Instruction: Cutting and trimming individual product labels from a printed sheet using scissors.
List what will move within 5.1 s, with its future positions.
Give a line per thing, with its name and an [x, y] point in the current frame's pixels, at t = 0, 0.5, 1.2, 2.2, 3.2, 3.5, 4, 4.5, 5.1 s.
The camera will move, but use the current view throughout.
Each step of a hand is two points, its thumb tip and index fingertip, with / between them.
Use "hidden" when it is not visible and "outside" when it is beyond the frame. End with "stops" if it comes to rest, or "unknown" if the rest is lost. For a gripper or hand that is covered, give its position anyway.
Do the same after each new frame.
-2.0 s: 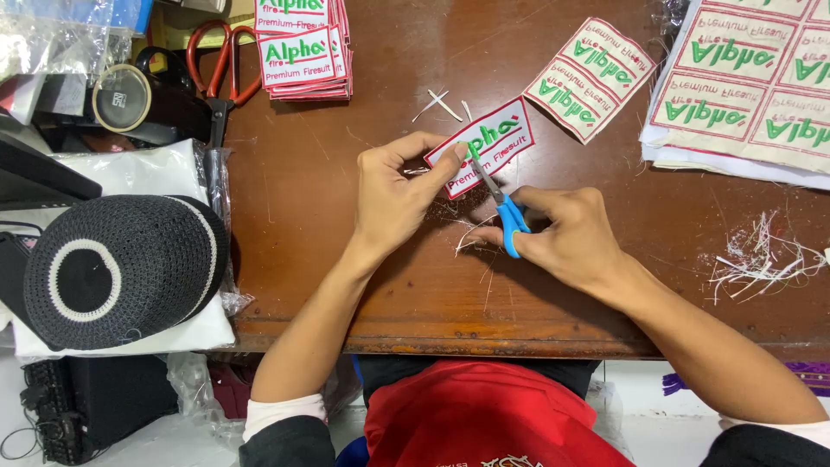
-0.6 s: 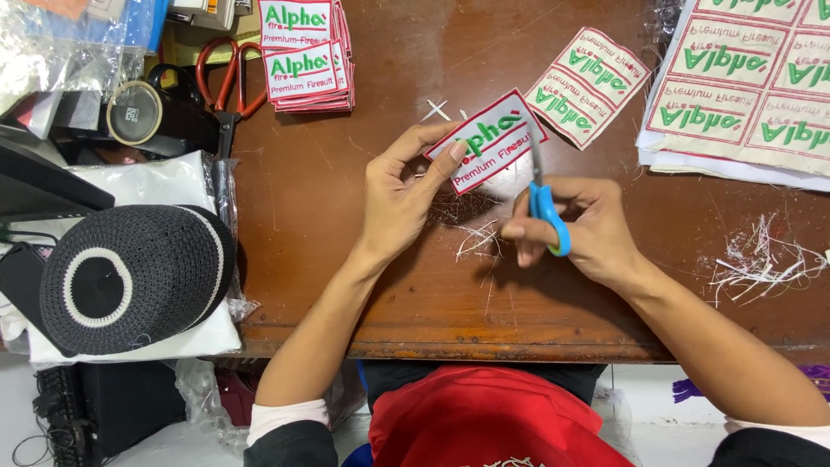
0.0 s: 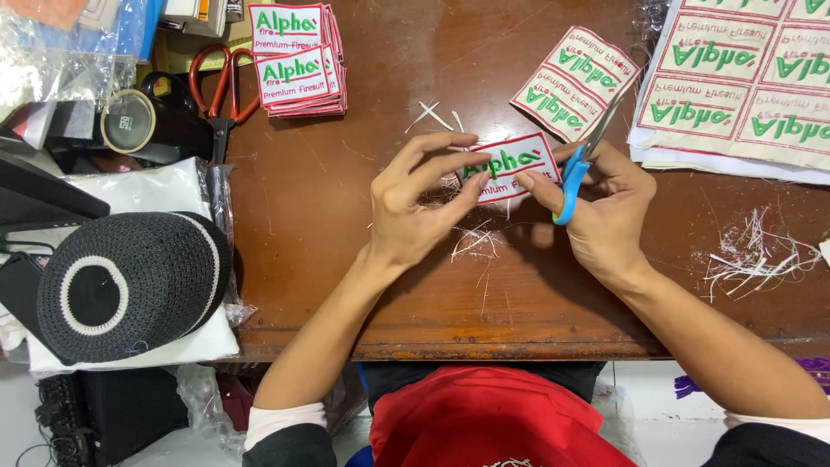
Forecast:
white Alpha label with red border: [508, 169] [504, 176] [498, 177] [478, 163] [530, 129] [522, 140] [504, 162] [495, 166] [494, 165]
blue-handled scissors: [582, 154] [568, 169] [568, 160] [501, 210] [631, 112] [624, 117] [596, 133] [592, 130] [606, 126]
left hand: [485, 176]/[484, 154] [486, 178]/[489, 175] [480, 182]/[473, 178] [463, 167]/[454, 162] [458, 186]/[460, 195] [484, 206]/[465, 156] [457, 151]/[475, 145] [477, 172]/[478, 148] [435, 138]/[465, 134]
right hand: [527, 177]/[553, 160] [517, 182]/[542, 164] [514, 176]/[540, 160] [487, 255]/[498, 258] [559, 128]/[590, 123] [549, 134]/[578, 128] [525, 159]/[552, 147] [526, 155]/[546, 146] [540, 147]/[560, 136]

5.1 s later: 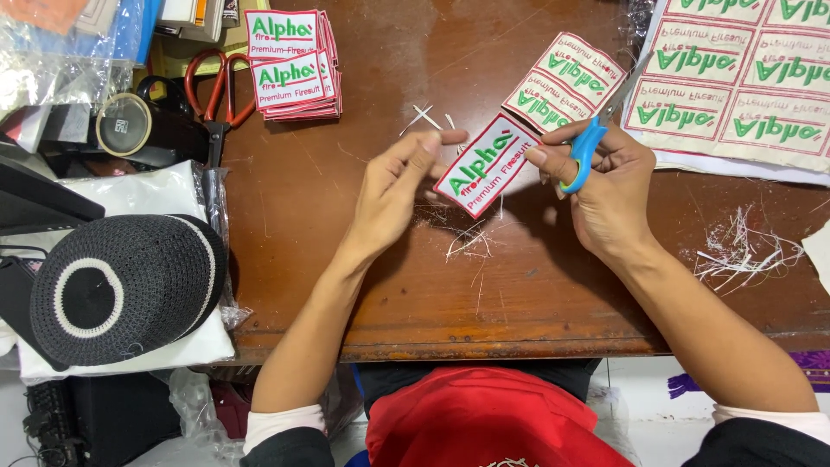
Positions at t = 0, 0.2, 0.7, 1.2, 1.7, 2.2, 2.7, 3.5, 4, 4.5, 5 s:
white Alpha label with red border: [488, 166] [488, 168] [455, 147] [439, 128] [437, 131] [451, 172] [480, 214] [486, 213] [483, 201] [476, 187] [472, 185]
blue-handled scissors: [595, 127] [601, 135] [570, 172] [541, 157] [516, 188] [499, 210] [531, 166] [536, 158] [538, 159] [506, 201] [504, 198]
left hand: [431, 140]/[460, 135] [416, 128]/[435, 134] [458, 154]/[461, 136] [445, 146]/[442, 114] [440, 158]/[408, 87] [445, 155]/[439, 125] [488, 192]/[492, 175] [477, 183]/[484, 175] [467, 167]/[473, 168] [459, 160]/[462, 160] [454, 159]/[458, 158]
right hand: [532, 149]/[552, 138] [529, 152]/[554, 140] [512, 174]/[529, 158] [495, 194]/[508, 182] [495, 235]/[493, 221] [485, 260]/[487, 243] [496, 198]/[500, 194] [501, 190]/[505, 193] [501, 190]/[510, 189] [491, 246]/[502, 247] [490, 246]/[503, 244]

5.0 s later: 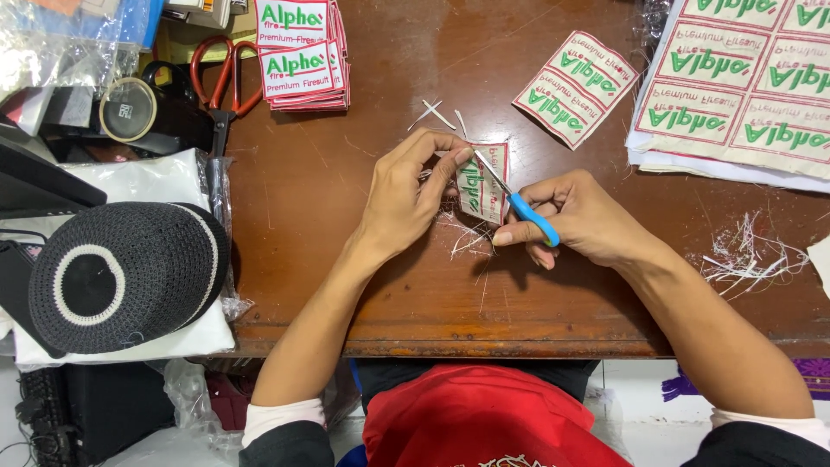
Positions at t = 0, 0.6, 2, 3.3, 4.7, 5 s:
white Alpha label with red border: [482, 183] [482, 184] [482, 185] [469, 201] [460, 200] [467, 201]
blue-handled scissors: [514, 197] [514, 198] [531, 182] [515, 205] [507, 205] [506, 200]
left hand: [465, 156]/[469, 155] [466, 155]/[467, 154] [477, 167]/[473, 137] [463, 171]/[471, 157] [456, 166]/[464, 160] [464, 163]/[472, 162]
right hand: [498, 245]/[511, 244] [497, 244]/[509, 241] [503, 227]/[518, 224] [512, 246]/[512, 247] [506, 246]/[504, 250] [505, 242]/[496, 246]

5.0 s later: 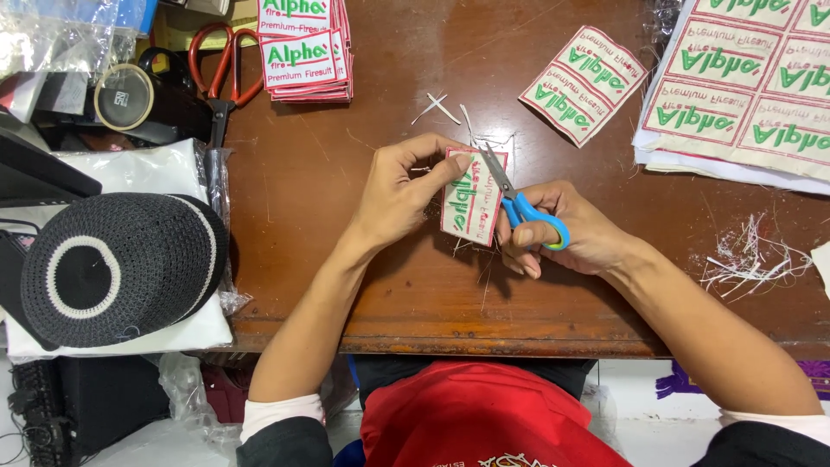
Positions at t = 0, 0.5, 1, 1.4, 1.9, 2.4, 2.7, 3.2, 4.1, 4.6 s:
white Alpha label with red border: [472, 196] [473, 187] [466, 182] [468, 186] [465, 176] [465, 175] [474, 177] [472, 174] [487, 180] [493, 175]
blue-handled scissors: [512, 196] [516, 198] [514, 202] [508, 199] [514, 196] [508, 197] [507, 196] [508, 210] [574, 159] [581, 158]
left hand: [470, 158]/[478, 156] [470, 157]/[469, 141] [465, 151]/[469, 150] [464, 149]/[468, 150] [463, 149]/[467, 147] [462, 148]/[464, 148] [470, 144]/[473, 141] [468, 140]/[467, 132] [507, 185]/[508, 169] [500, 174]/[502, 168]
right hand: [510, 239]/[500, 242] [509, 239]/[505, 244] [508, 243]/[503, 245] [506, 242]/[499, 247] [506, 236]/[506, 245] [502, 238]/[500, 242] [506, 240]/[492, 240] [493, 262]/[504, 253] [523, 175]/[538, 162] [530, 168]/[544, 157]

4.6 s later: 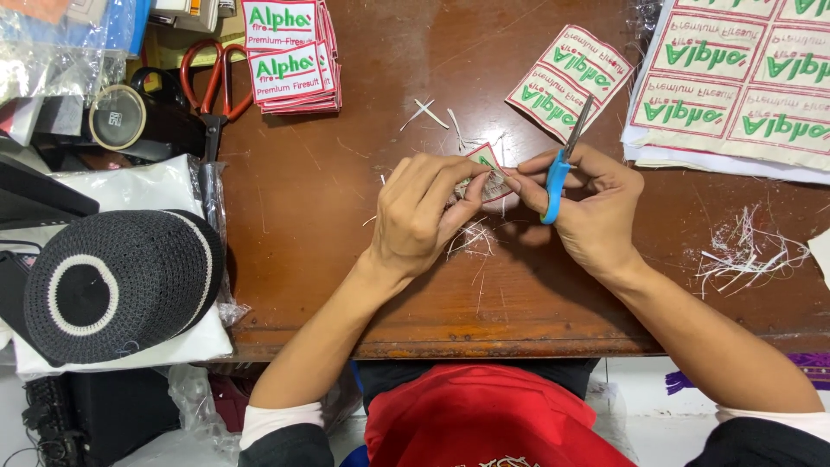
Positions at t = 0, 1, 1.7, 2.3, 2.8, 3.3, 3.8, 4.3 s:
white Alpha label with red border: [477, 179] [455, 159] [458, 161] [476, 182] [485, 179] [485, 186] [433, 189] [428, 187]
blue-handled scissors: [564, 158] [501, 205] [499, 196] [552, 144] [557, 141] [556, 144] [501, 212] [499, 212]
left hand: [482, 178]/[484, 172] [449, 153]/[450, 148] [452, 157]/[453, 150] [466, 172]/[469, 168] [460, 180]/[465, 176] [464, 203]/[466, 146] [446, 164]/[444, 150] [440, 173]/[445, 165]
right hand: [514, 170]/[528, 159] [485, 257]/[499, 251] [483, 242]/[504, 247] [509, 171]/[513, 171] [517, 170]/[524, 165] [514, 171]/[520, 172] [490, 268]/[497, 255] [490, 263]/[504, 263]

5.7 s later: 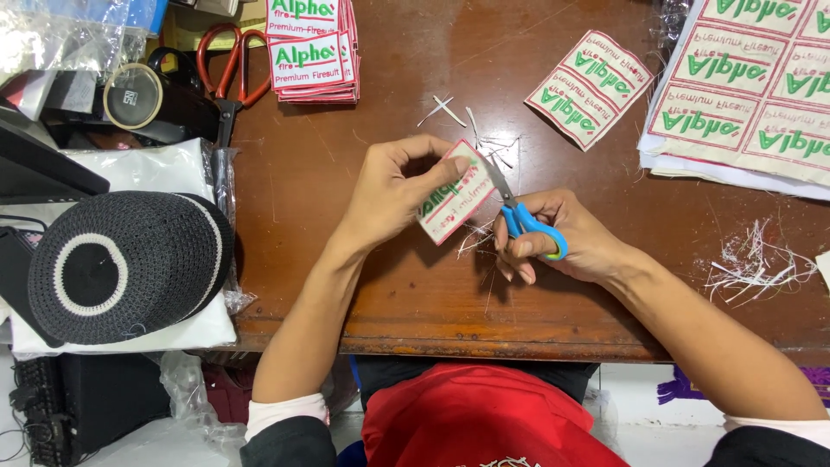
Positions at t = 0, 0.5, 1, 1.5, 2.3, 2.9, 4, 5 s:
white Alpha label with red border: [454, 191] [450, 187] [452, 190] [451, 189] [449, 184] [454, 188] [464, 198] [503, 190]
blue-handled scissors: [512, 206] [514, 210] [514, 208] [514, 208] [516, 210] [513, 207] [514, 203] [559, 200]
left hand: [469, 166]/[472, 162] [462, 166]/[463, 159] [465, 167]/[467, 164] [463, 166]/[464, 161] [464, 166]/[468, 158] [464, 164]/[468, 161] [475, 169]/[477, 166] [523, 195]/[521, 183]
right hand: [505, 255]/[502, 250] [505, 259]/[511, 255] [502, 259]/[513, 254] [501, 258]/[518, 256] [501, 260]/[520, 258] [499, 257]/[512, 250] [498, 255]/[501, 236] [524, 202]/[534, 188]

